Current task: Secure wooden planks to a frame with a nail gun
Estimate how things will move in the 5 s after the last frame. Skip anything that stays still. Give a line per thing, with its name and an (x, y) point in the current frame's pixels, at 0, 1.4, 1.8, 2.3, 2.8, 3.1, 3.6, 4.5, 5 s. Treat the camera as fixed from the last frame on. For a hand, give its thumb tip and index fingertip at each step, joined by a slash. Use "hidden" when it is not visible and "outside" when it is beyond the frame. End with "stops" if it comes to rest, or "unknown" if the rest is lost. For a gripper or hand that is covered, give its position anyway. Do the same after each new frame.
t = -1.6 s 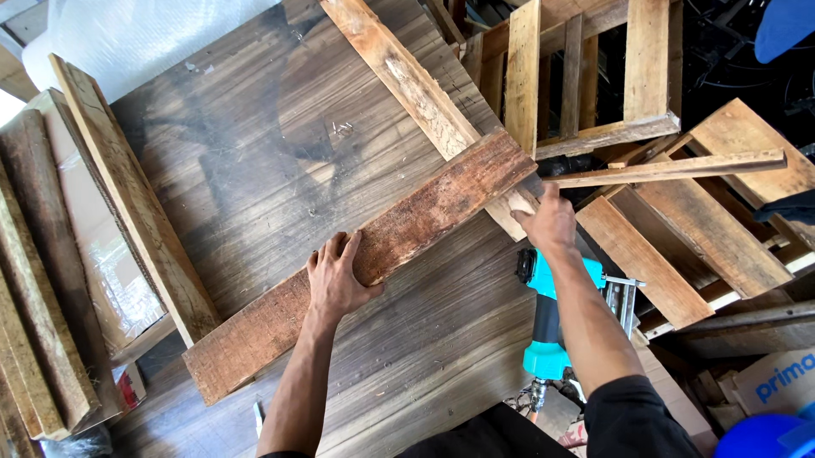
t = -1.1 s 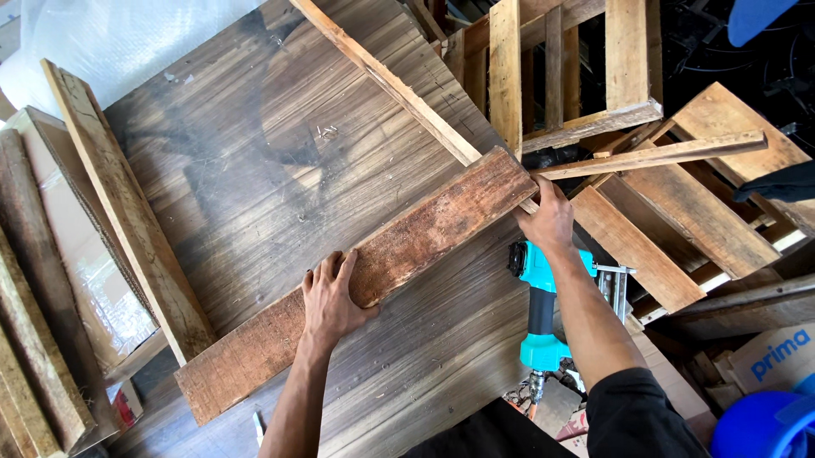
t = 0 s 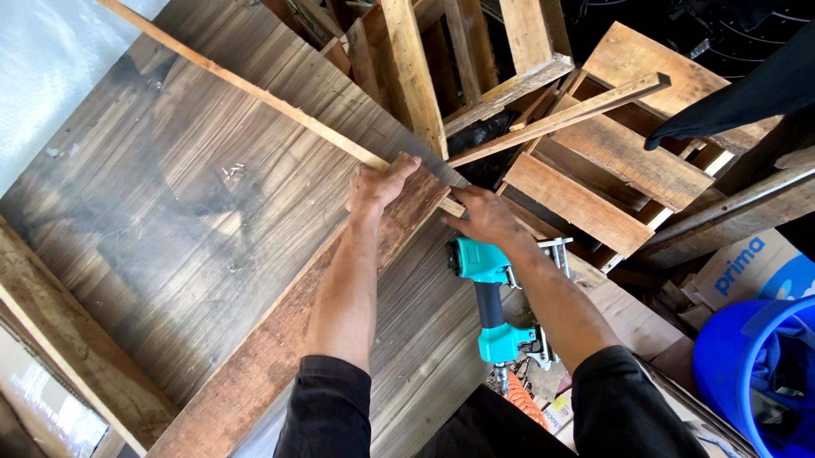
pale wooden plank with bark marks: (274, 104) (322, 87) (326, 95) (331, 96) (338, 104) (341, 106) (346, 110) (347, 111) (340, 104)
left hand: (424, 163)/(378, 176) (415, 162)/(388, 154) (416, 164)/(396, 163) (417, 162)/(397, 164) (423, 166)/(402, 165) (420, 166)/(401, 162) stops
right hand: (445, 217)/(447, 196) (436, 208)/(440, 187) (447, 210)/(447, 194) (444, 196)/(443, 188) (454, 212)/(452, 194) (451, 205)/(449, 194) (454, 209)/(456, 203) (455, 213)/(460, 202) (457, 219)/(463, 202)

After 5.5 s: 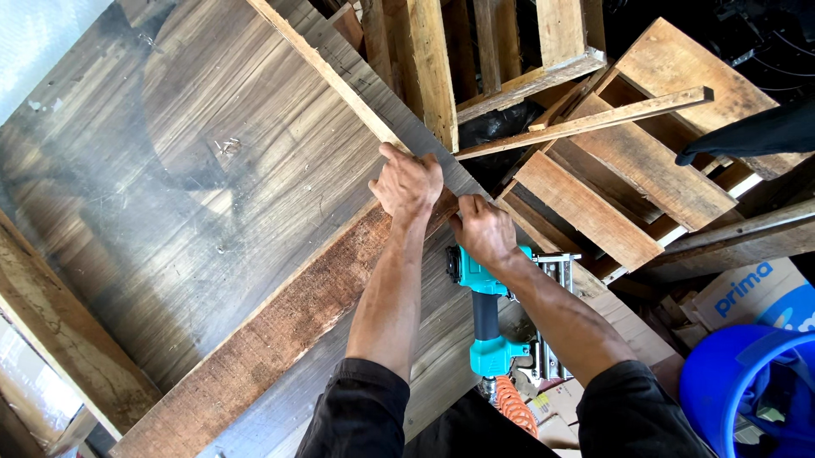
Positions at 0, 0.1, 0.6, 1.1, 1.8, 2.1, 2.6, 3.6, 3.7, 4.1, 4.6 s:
wide reddish-brown plank: (285, 333) (286, 334) (283, 330) (292, 326) (290, 323) (291, 319) (281, 322) (274, 316) (278, 316) (270, 318) (265, 327)
pale wooden plank with bark marks: (341, 89) (342, 89) (338, 83) (336, 79) (325, 77) (330, 80) (336, 82) (310, 61) stops
teal pneumatic nail gun: (488, 308) (488, 308) (488, 308) (494, 294) (547, 271) (599, 242) (563, 233) (566, 239) (559, 247) (573, 231) (518, 150)
left hand: (422, 164)/(401, 155) (422, 164)/(399, 154) (420, 161)/(398, 152) (426, 163)/(399, 149) (414, 154)/(396, 147) (410, 151)/(392, 145) (408, 152)/(400, 149) (370, 158)/(345, 150) (371, 159)/(345, 151) (365, 165)/(349, 152) (363, 175)/(344, 162)
right hand: (452, 217)/(466, 210) (453, 216)/(466, 212) (448, 234)/(466, 201) (465, 318)/(506, 272) (532, 307)/(550, 265) (583, 284)/(591, 291) (557, 269)/(563, 236) (558, 275)/(567, 247) (556, 280)/(566, 265) (550, 270)/(606, 201) (514, 194)/(528, 158)

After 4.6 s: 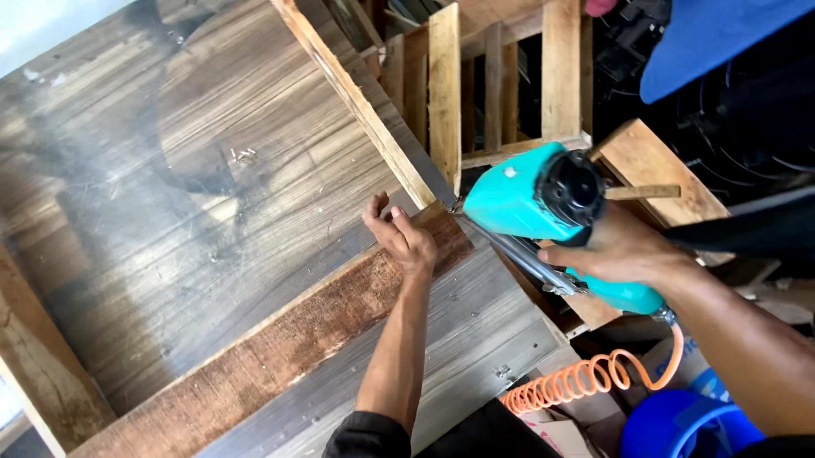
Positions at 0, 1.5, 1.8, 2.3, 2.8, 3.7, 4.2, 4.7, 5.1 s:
wide reddish-brown plank: (273, 349) (295, 334) (292, 334) (292, 333) (293, 334) (286, 345) (285, 345) (279, 355) (269, 364)
teal pneumatic nail gun: (555, 219) (477, 119) (475, 111) (470, 106) (488, 117) (492, 147) (501, 159) (545, 205) (545, 221)
left hand: (393, 211)/(376, 196) (429, 197)/(428, 190) (428, 197)/(428, 194) (427, 198)/(425, 194) (424, 199)/(425, 188) (439, 213)/(436, 215) (397, 207)/(381, 179) (400, 200)/(396, 179) (402, 200)/(398, 182)
right hand: (543, 254)/(554, 225) (503, 139)/(504, 137) (504, 135)/(506, 133) (499, 127)/(504, 126) (520, 146)/(524, 138) (525, 164)/(517, 155) (538, 176)/(527, 166) (572, 224)/(568, 206) (568, 238)/(567, 217)

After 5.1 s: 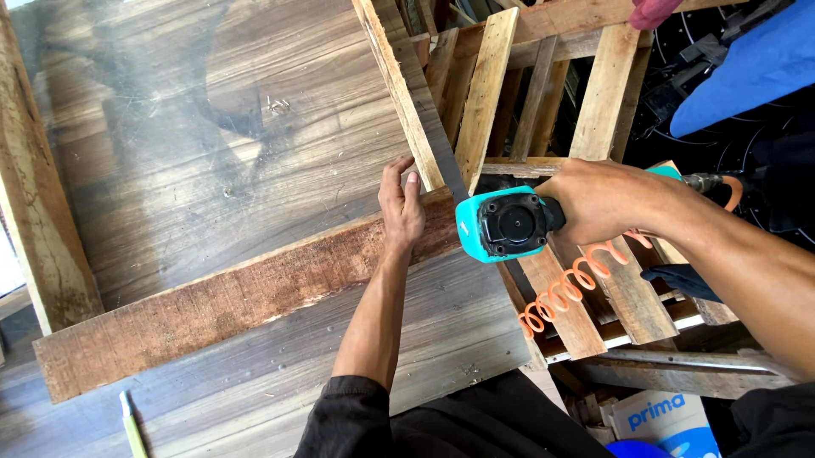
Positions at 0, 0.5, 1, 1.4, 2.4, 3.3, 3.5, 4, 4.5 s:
wide reddish-brown plank: (250, 295) (256, 291) (262, 290) (264, 292) (271, 290) (271, 290) (271, 290) (271, 290) (286, 287)
long tan wooden plank: (31, 159) (31, 159) (31, 159) (31, 159) (31, 159) (31, 159) (31, 159) (31, 159) (3, 156)
teal pneumatic nail gun: (537, 219) (541, 214) (532, 218) (534, 228) (460, 207) (482, 319) (475, 308) (478, 317) (482, 318)
left hand: (411, 174)/(412, 157) (413, 174)/(414, 158) (414, 175)/(416, 159) (418, 172)/(418, 159) (443, 220)/(455, 205) (502, 312)/(481, 334) (492, 304)/(474, 333) (388, 311)/(377, 305) (200, 315)/(168, 297)
right hand: (557, 243)/(562, 223) (561, 235)/(563, 216) (559, 233)/(560, 222) (558, 250)/(550, 231) (445, 241)/(452, 206) (479, 354)/(485, 328) (471, 338)/(473, 320) (433, 322)/(449, 296) (271, 353)/(277, 304)

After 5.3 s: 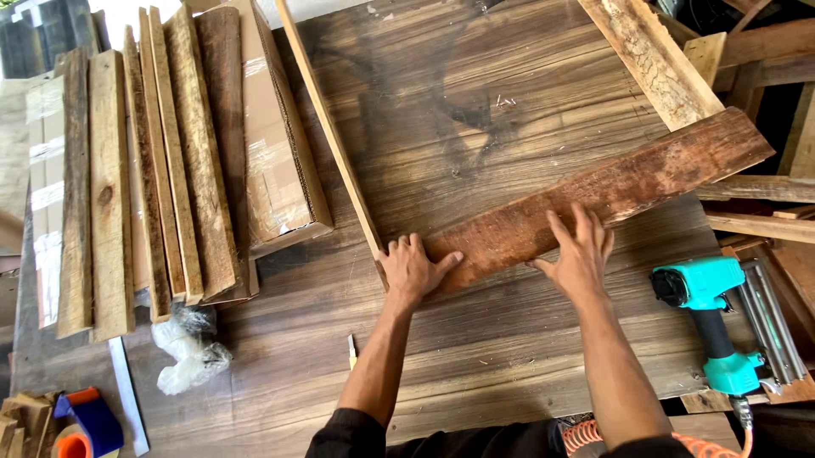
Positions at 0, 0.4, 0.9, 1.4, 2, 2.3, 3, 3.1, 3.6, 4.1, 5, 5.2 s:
wide reddish-brown plank: (581, 206) (592, 207) (635, 176) (653, 153) (705, 147) (700, 145) (669, 165) (662, 150) (646, 102) (655, 106) (653, 75) (625, 47)
pale wooden plank with bark marks: (647, 53) (648, 48) (669, 15) (684, 10) outside outside outside outside outside outside outside outside
long tan wooden plank: (329, 130) (334, 122) (363, 114) (389, 117) (437, 132) (435, 146) (378, 113) (350, 128) (362, 228) (397, 238) (391, 231) (418, 245)
left hand: (460, 257)/(418, 245) (452, 261)/(425, 256) (484, 253)/(474, 241) (445, 228)/(443, 204) (507, 236)/(500, 208) (474, 180)/(428, 191) (488, 200)/(445, 189) (480, 214)/(430, 203) (499, 245)/(456, 250) (496, 270)/(470, 262) (374, 238)/(361, 224) (422, 247)/(407, 230)
right hand: (534, 260)/(549, 214) (505, 269)/(552, 262) (507, 261)/(573, 226) (503, 292)/(522, 247) (612, 235)/(680, 223) (631, 218)/(644, 237) (626, 229)/(624, 247) (619, 223)/(619, 238) (629, 189)/(645, 201) (586, 209)/(632, 185) (544, 221)/(566, 194) (562, 195)/(598, 159)

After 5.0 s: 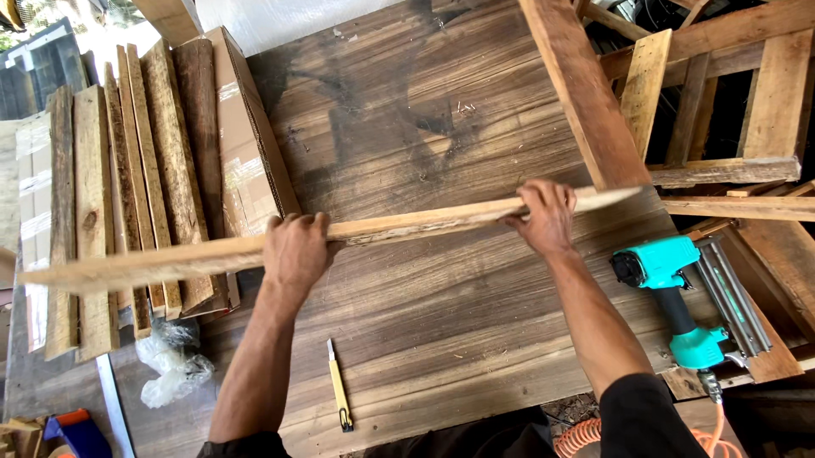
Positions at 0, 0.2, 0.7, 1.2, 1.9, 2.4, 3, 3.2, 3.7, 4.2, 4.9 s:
wide reddish-brown plank: (576, 76) (546, 54) (528, 23) (526, 32) (522, 19) hidden hidden hidden hidden hidden hidden
pale wooden plank with bark marks: (239, 15) (208, 22) (236, 61) (221, 69) (223, 85) (287, 106) (272, 97) (260, 102) (282, 132) (303, 166) (303, 177)
long tan wooden plank: (337, 234) (363, 242) (424, 244) (439, 232) (517, 196) (607, 167) (597, 161) (584, 159) (599, 163) (608, 183) (605, 198)
left hand: (337, 246)/(323, 233) (381, 250)/(365, 235) (444, 232)/(437, 225) (313, 362)/(287, 356) (445, 324)/(451, 323) (621, 279)/(604, 275) (247, 221)/(186, 207) (213, 226)/(168, 202) (258, 263)/(243, 272) (284, 326)/(272, 331) (295, 341)/(279, 340)
right hand: (504, 220)/(520, 192) (518, 194)/(545, 157) (458, 199)/(465, 208) (441, 186)/(439, 201) (521, 150)/(517, 164) (581, 249)/(593, 222) (580, 277)/(612, 229) (589, 274)/(619, 228) (638, 266)/(655, 228) (623, 311)/(642, 275) (599, 330)/(648, 292)

